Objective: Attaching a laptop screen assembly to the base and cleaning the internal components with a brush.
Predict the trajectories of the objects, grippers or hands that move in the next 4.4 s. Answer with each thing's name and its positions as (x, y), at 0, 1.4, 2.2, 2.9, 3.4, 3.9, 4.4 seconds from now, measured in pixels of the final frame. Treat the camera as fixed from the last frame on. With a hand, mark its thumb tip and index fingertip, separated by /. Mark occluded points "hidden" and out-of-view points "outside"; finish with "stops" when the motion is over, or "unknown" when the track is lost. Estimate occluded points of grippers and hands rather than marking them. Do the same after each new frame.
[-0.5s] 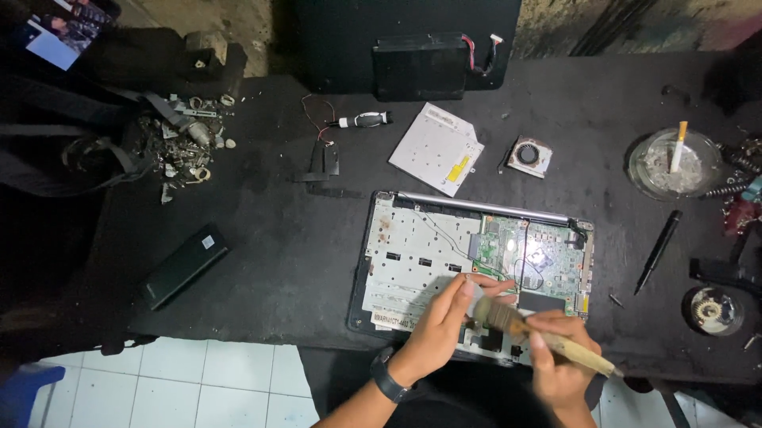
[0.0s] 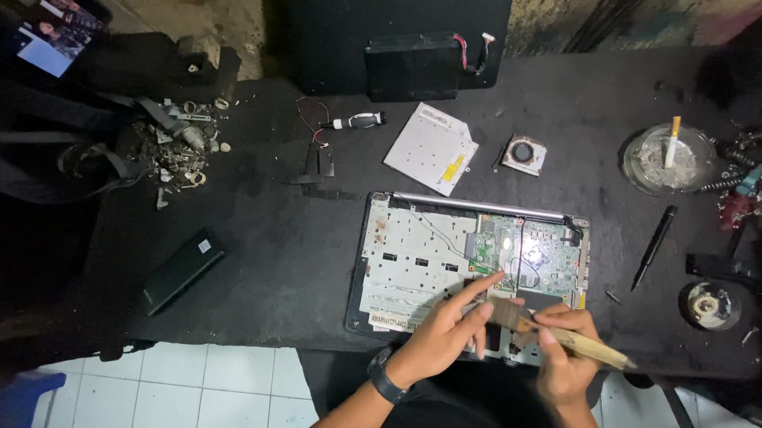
wooden-handled paintbrush: (555, 334) (577, 348) (573, 333) (582, 326) (584, 339) (593, 333) (587, 337)
small grey metal cover plate: (477, 308) (488, 299) (494, 302) (498, 309) (494, 309) (495, 309) (485, 306)
left hand: (491, 310)/(503, 272) (490, 310)/(470, 293) (493, 313)/(499, 290) (485, 306)/(498, 299) (485, 306)/(488, 298) (490, 309)/(493, 301) (478, 301)/(485, 293)
right hand: (545, 330)/(543, 322) (571, 343)/(567, 340) (568, 329)/(565, 325) (580, 328)/(580, 318) (579, 334)/(575, 330) (590, 332)/(588, 329) (585, 335)/(579, 336)

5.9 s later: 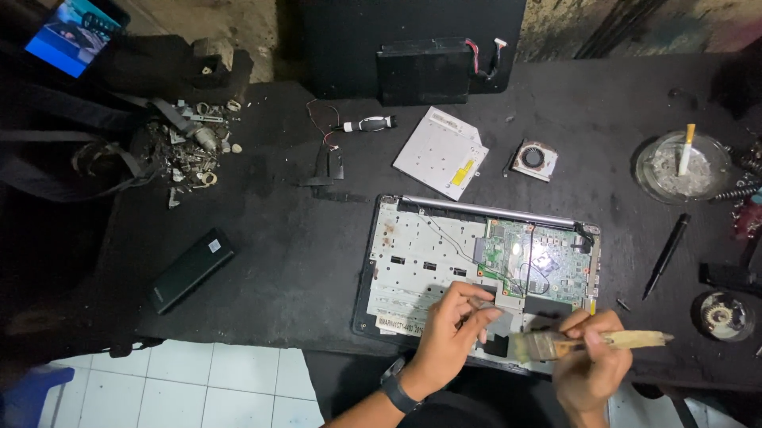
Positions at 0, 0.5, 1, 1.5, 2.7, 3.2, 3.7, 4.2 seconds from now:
wooden-handled paintbrush: (586, 342) (588, 332) (582, 329) (584, 322) (584, 324) (583, 320) (589, 323) (590, 323)
small grey metal cover plate: (495, 319) (496, 309) (492, 305) (495, 308) (514, 324) (514, 331) (506, 320) (504, 316)
left hand: (494, 313)/(488, 304) (503, 324)/(502, 293) (497, 317)/(487, 271) (500, 319)/(508, 278) (508, 330)/(504, 316) (510, 333)/(506, 302) (500, 320)/(506, 308) (504, 322)/(501, 302)
right hand: (591, 335)/(584, 346) (592, 325)/(581, 328) (583, 321)/(576, 328) (590, 317)/(578, 314) (586, 317)/(575, 321) (586, 313)/(574, 311) (593, 317)/(578, 312) (598, 315)/(585, 319)

